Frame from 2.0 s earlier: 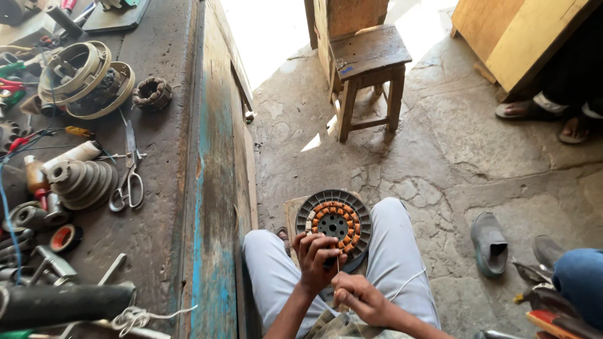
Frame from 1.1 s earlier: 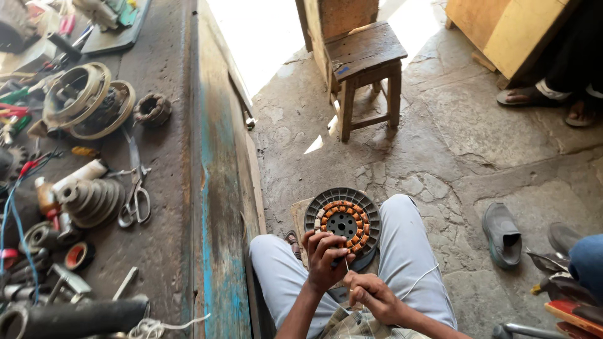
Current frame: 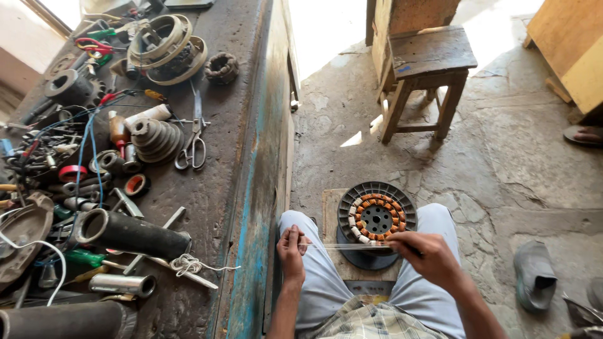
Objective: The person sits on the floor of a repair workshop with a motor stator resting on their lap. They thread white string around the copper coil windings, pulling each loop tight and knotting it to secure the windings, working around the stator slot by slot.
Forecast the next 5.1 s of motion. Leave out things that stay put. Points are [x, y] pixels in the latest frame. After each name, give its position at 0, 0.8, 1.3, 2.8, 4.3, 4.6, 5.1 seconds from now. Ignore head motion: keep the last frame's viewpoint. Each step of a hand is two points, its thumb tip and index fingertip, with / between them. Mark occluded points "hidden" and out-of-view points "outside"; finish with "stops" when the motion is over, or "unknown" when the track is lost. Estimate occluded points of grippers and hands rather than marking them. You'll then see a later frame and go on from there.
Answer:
white string: [344, 246] [341, 221] [337, 216] [375, 253] [379, 255] [360, 238] [350, 227]
left hand: [299, 224]/[307, 234] [284, 213]/[277, 207] [280, 206]/[286, 207] [374, 265]/[370, 242] [383, 278]/[381, 249] [329, 236]/[336, 234] [305, 212]/[290, 201]
right hand: [396, 246]/[394, 239] [412, 236]/[410, 227] [402, 234]/[402, 226] [384, 260]/[383, 251] [385, 261]/[385, 253] [398, 251]/[398, 243] [425, 242]/[425, 236]

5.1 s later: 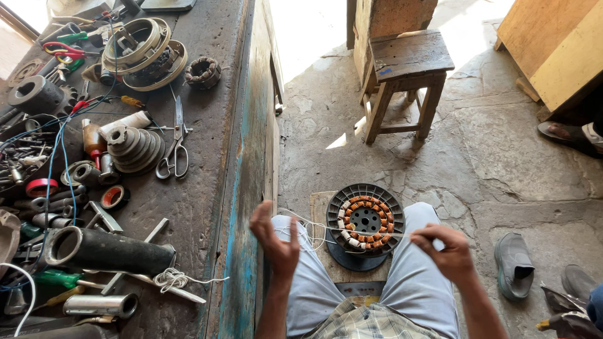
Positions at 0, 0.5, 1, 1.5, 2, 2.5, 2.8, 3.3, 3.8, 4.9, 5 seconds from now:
white string: [339, 230] [344, 246] [303, 239] [358, 242] [333, 263] [307, 239] [302, 239] [377, 254] [387, 267] [302, 238] [301, 237]
left hand: [293, 217]/[278, 206] [302, 237]/[310, 239] [373, 277]/[375, 250] [316, 239]/[323, 236] [357, 259]/[356, 245] [360, 256]/[365, 255] [362, 261]/[370, 271] [365, 265]/[371, 269] [383, 279]/[385, 273] [359, 259]/[357, 257] [362, 260]/[359, 257]
right hand: [413, 241]/[412, 235] [384, 256]/[383, 250] [370, 269]/[369, 263] [402, 249]/[395, 243] [380, 267]/[377, 259] [396, 249]/[397, 241] [374, 263]/[370, 248] [415, 224]/[411, 221] [412, 222]/[415, 216] [394, 247]/[396, 247] [396, 246]/[399, 246]

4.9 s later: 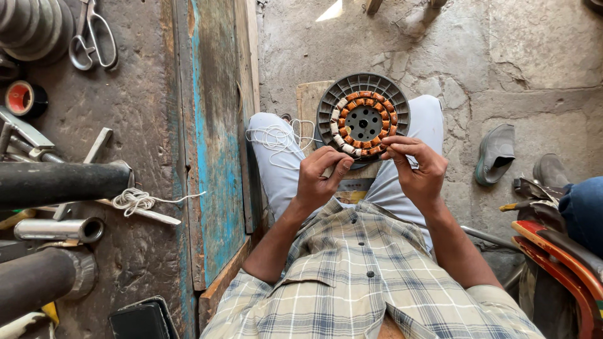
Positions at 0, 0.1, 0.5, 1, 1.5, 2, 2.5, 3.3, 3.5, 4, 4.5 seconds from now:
white string: [287, 139] [287, 139] [287, 138] [286, 138] [285, 138] [286, 137] [340, 171] [346, 153] [351, 156] [354, 156] [379, 153]
left hand: [350, 161]/[349, 159] [353, 163]/[350, 160] [353, 162]/[350, 159] [358, 166]/[351, 157] [357, 164]/[347, 158] [360, 167]/[362, 160] [362, 188]/[367, 175] [340, 166]/[350, 171] [350, 174]/[356, 178] stops
right hand: [390, 149]/[393, 148] [393, 148]/[396, 147] [385, 147]/[390, 146] [380, 134]/[377, 128] [374, 137]/[372, 130] [369, 141]/[367, 132] [335, 233]/[326, 215] [476, 141]/[492, 132] [384, 169]/[382, 156] [395, 152]/[402, 128] [431, 134]/[437, 114]

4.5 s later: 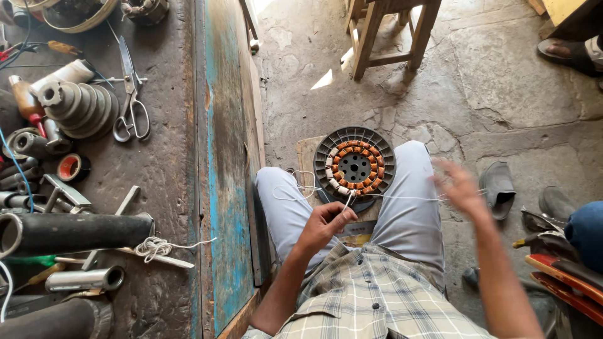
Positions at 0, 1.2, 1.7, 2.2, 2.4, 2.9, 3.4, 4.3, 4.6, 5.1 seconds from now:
white string: [377, 196] [395, 192] [428, 179] [419, 183] [399, 198] [347, 194] [376, 183] [379, 184] [381, 186] [375, 185]
left hand: [350, 215]/[354, 219] [350, 210]/[355, 214] [349, 208]/[354, 212] [346, 208]/[350, 211] [349, 208]/[355, 211] [344, 196]/[352, 200] [357, 202]/[357, 191] [356, 203]/[355, 194] [358, 204]/[357, 200] [358, 204]/[355, 194]
right hand: [423, 174]/[426, 157] [455, 155]/[472, 141] [540, 131]/[549, 129] [529, 141]/[516, 138] [458, 155]/[460, 151] [361, 213]/[354, 203] [363, 209]/[369, 207] [362, 209]/[368, 207] [363, 211]/[368, 209] [361, 208]/[363, 207]

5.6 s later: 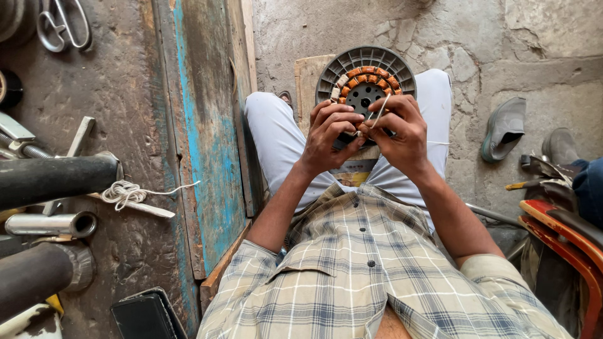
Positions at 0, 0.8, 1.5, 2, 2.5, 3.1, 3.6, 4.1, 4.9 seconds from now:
white string: [381, 111] [373, 102] [405, 136] [380, 138] [377, 151] [369, 139] [367, 140] stops
right hand: [362, 128]/[370, 124] [360, 118]/[367, 112] [459, 139]/[460, 136] [390, 138]/[406, 106] [379, 160]/[370, 163] [389, 147]/[377, 164] [384, 149]/[376, 167] [370, 162]/[369, 175] [375, 159]/[371, 173]

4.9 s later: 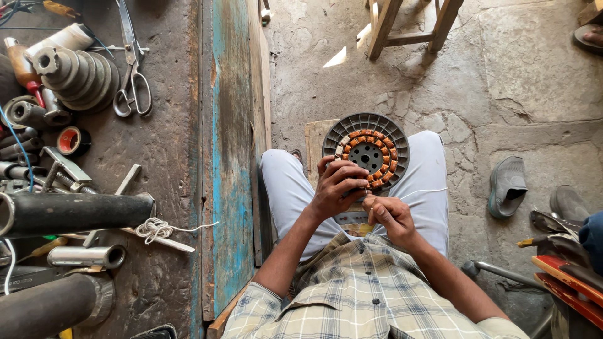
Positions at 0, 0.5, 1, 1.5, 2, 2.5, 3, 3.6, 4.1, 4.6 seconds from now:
white string: [367, 192] [366, 192] [364, 211] [427, 228] [372, 225] [378, 186] [353, 177] [338, 168] [345, 179] [356, 195]
left hand: [367, 194]/[366, 185] [363, 193]/[364, 184] [363, 191]/[363, 181] [395, 247]/[397, 234] [376, 236]/[379, 225] [354, 218]/[351, 195] [278, 161]/[272, 159] [268, 167]/[268, 165] [301, 175]/[304, 178] [337, 203]/[335, 202]
right hand: [379, 208]/[377, 223] [381, 206]/[377, 222] [363, 226]/[363, 222] [486, 234]/[465, 235] [383, 227]/[384, 222] [377, 216]/[378, 210] [411, 181]/[414, 174] [419, 172]/[422, 166] [407, 183]/[412, 177] [387, 194]/[392, 187]

